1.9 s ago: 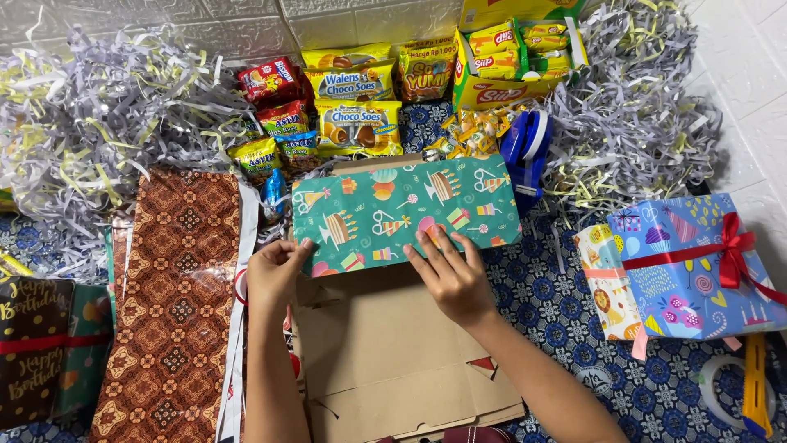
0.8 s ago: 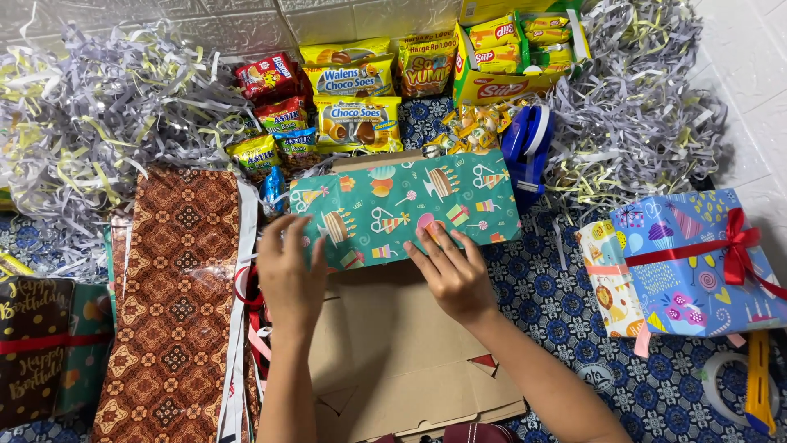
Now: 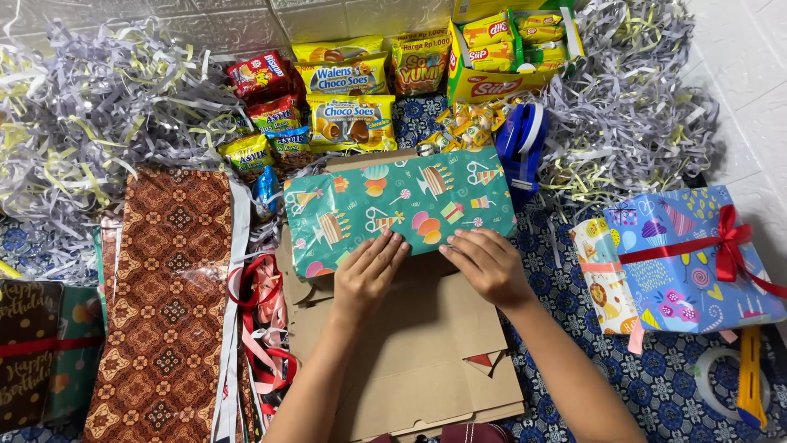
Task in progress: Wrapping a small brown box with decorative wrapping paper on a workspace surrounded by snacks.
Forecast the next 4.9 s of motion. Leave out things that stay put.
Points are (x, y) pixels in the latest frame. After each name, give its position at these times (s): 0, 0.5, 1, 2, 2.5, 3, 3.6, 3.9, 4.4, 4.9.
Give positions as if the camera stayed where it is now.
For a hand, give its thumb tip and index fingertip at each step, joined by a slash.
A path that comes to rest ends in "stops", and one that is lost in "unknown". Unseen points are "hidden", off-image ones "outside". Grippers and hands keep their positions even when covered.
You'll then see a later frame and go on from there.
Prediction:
right hand: (445, 246)/(442, 249) (433, 240)/(435, 238) (430, 242)/(424, 243) (508, 204)/(500, 201) (504, 207)/(501, 207) (503, 208)/(502, 208) (501, 210)/(500, 209) (500, 211)/(500, 208) (501, 206)/(503, 192) (429, 245)/(423, 243)

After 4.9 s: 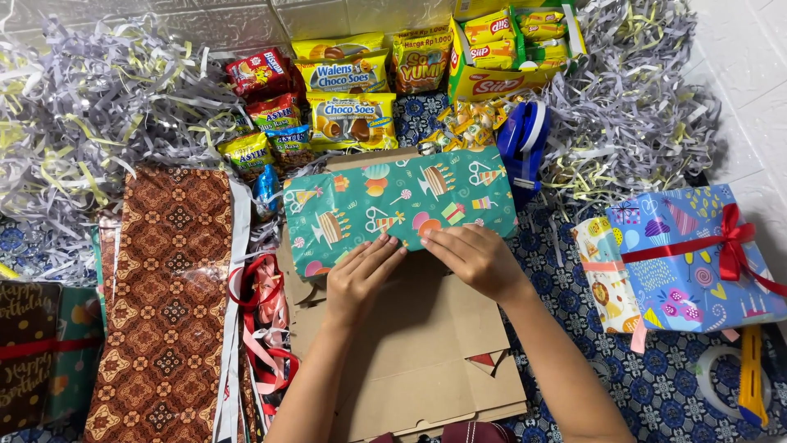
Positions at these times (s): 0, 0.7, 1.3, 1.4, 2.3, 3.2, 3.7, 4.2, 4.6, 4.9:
left hand: (392, 257)/(407, 249) (394, 255)/(408, 250) (391, 255)/(407, 252) (392, 256)/(408, 251) (393, 255)/(407, 250) (393, 256)/(409, 250) (404, 249)/(413, 248) stops
right hand: (431, 244)/(425, 242) (524, 177)/(525, 173) (537, 166)/(538, 164) (531, 172)/(533, 170) (519, 197)/(516, 195) (431, 263)/(427, 259) (425, 252)/(418, 253) (421, 255)/(416, 252) (417, 259)/(417, 254) (412, 258)/(414, 255)

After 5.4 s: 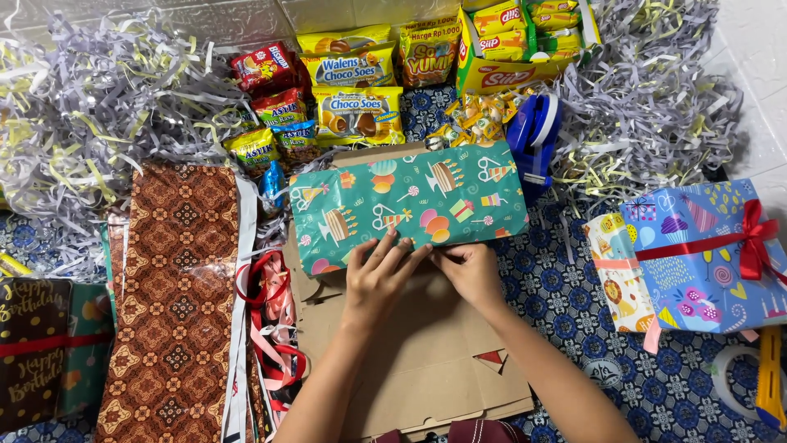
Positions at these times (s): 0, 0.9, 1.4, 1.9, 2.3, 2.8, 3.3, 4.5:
left hand: (416, 249)/(426, 248) (392, 245)/(393, 253) (367, 258)/(370, 253) (367, 256)/(372, 254) stops
right hand: (426, 244)/(430, 259) (533, 183)/(546, 176) (532, 181)/(536, 173) (543, 174)/(546, 169) (540, 174)/(542, 170) (542, 175)/(545, 173) (534, 180)/(536, 177) (527, 190)/(524, 196)

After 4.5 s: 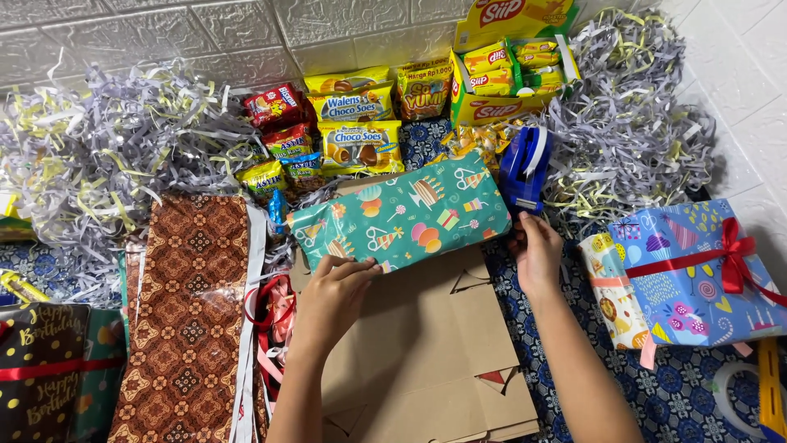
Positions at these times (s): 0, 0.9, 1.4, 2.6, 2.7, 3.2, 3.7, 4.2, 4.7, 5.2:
left hand: (367, 280)/(379, 272) (366, 281)/(378, 273) (366, 281)/(378, 273) (366, 282)/(378, 273) (366, 282)/(377, 273) (366, 283)/(377, 274) (367, 282)/(377, 275) (365, 282)/(375, 273) (361, 280)/(369, 275) (363, 277)/(368, 283)
right hand: (519, 212)/(516, 218) (522, 211)/(524, 206) (522, 210)/(524, 204) (522, 211)/(521, 219) (519, 210)/(521, 217) (519, 220)/(522, 223) (443, 286)/(441, 286) (382, 285)/(381, 286) (376, 284)/(376, 285) (372, 281)/(374, 282)

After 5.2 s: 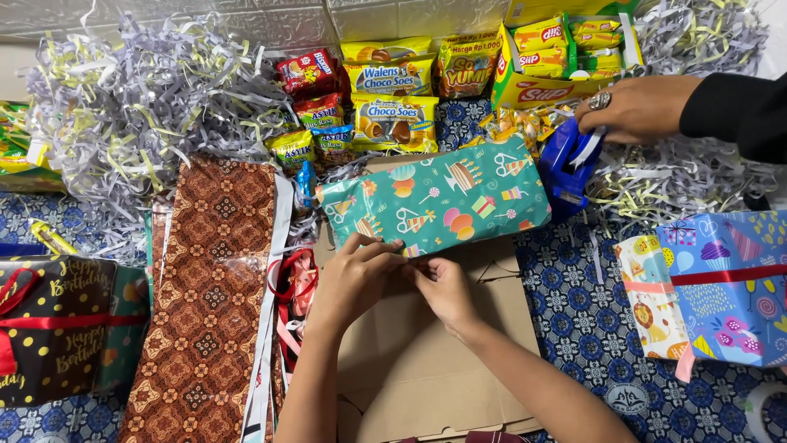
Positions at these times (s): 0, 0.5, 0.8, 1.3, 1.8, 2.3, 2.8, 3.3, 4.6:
box wrapped in teal birthday paper: (434, 201) (433, 201) (433, 201) (432, 201) (433, 213) (431, 259) (431, 265) (437, 273) (436, 282)
left hand: (394, 260)/(399, 267) (391, 262)/(398, 266) (390, 258)/(396, 265) (392, 250)/(402, 247) (412, 286)/(418, 254) (426, 293)/(436, 267) (394, 217)/(376, 192) (388, 210)/(388, 200) (407, 183)/(407, 199)
right hand: (399, 264)/(401, 266) (415, 267)/(409, 270) (415, 264)/(412, 273) (428, 269)/(430, 275) (469, 236)/(503, 235) (465, 234)/(476, 198) (462, 200)/(482, 172) (461, 196)/(458, 186) (450, 179)/(455, 212)

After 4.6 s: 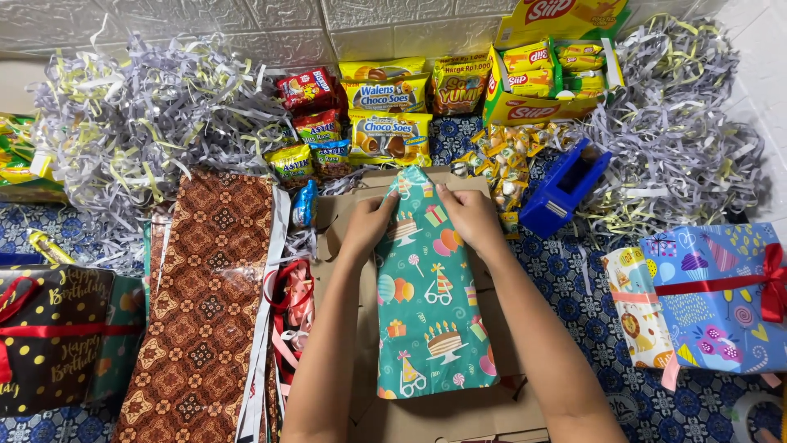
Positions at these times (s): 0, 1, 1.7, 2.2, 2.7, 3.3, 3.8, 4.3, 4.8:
left hand: (401, 194)/(401, 209) (397, 202)/(390, 204) (404, 211)/(404, 209) (403, 210)/(405, 208) (402, 210)/(406, 210) (403, 212)/(406, 210) (403, 211)/(404, 206) (401, 202)/(388, 201) (400, 202)/(386, 199)
right hand: (443, 191)/(448, 222) (439, 204)/(428, 200) (443, 209)/(428, 212) (413, 182)/(410, 177) (414, 186)/(412, 183) (432, 202)/(443, 207) (440, 204)/(445, 199) (448, 210)/(455, 190) (446, 211)/(451, 177)

